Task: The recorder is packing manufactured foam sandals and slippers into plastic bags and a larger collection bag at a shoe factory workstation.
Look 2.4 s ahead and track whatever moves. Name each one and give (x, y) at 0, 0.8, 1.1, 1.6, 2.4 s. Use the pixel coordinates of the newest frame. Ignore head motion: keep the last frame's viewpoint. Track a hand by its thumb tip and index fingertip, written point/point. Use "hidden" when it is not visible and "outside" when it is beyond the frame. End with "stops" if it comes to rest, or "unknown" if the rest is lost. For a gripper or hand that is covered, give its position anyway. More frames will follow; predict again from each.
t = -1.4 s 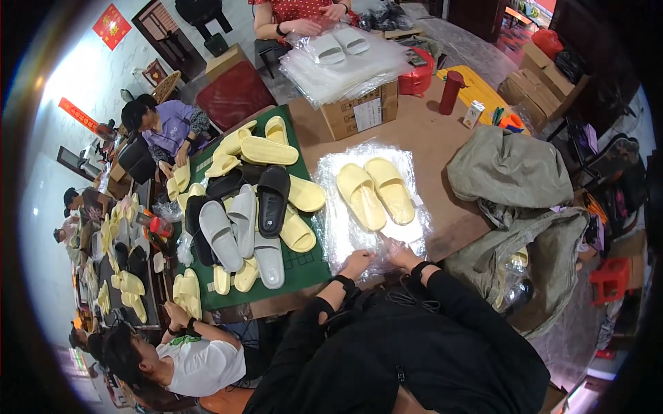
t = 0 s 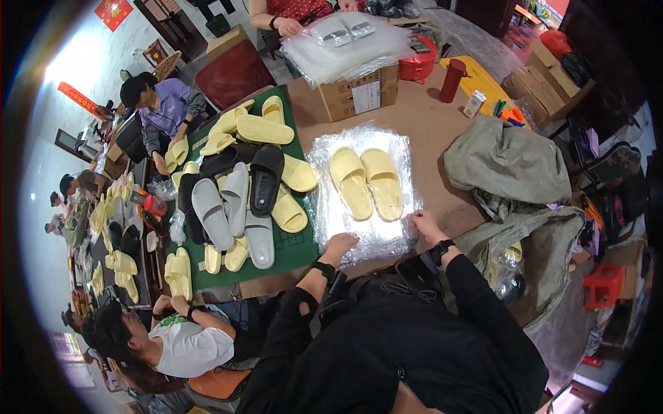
left hand: (358, 238)/(358, 238) (333, 225)/(331, 226) (334, 228)/(333, 232) (333, 227)/(333, 229) (335, 220)/(337, 223)
right hand: (406, 214)/(409, 219) (423, 196)/(422, 196) (421, 203)/(421, 206) (420, 200)/(419, 202) (413, 205)/(410, 203)

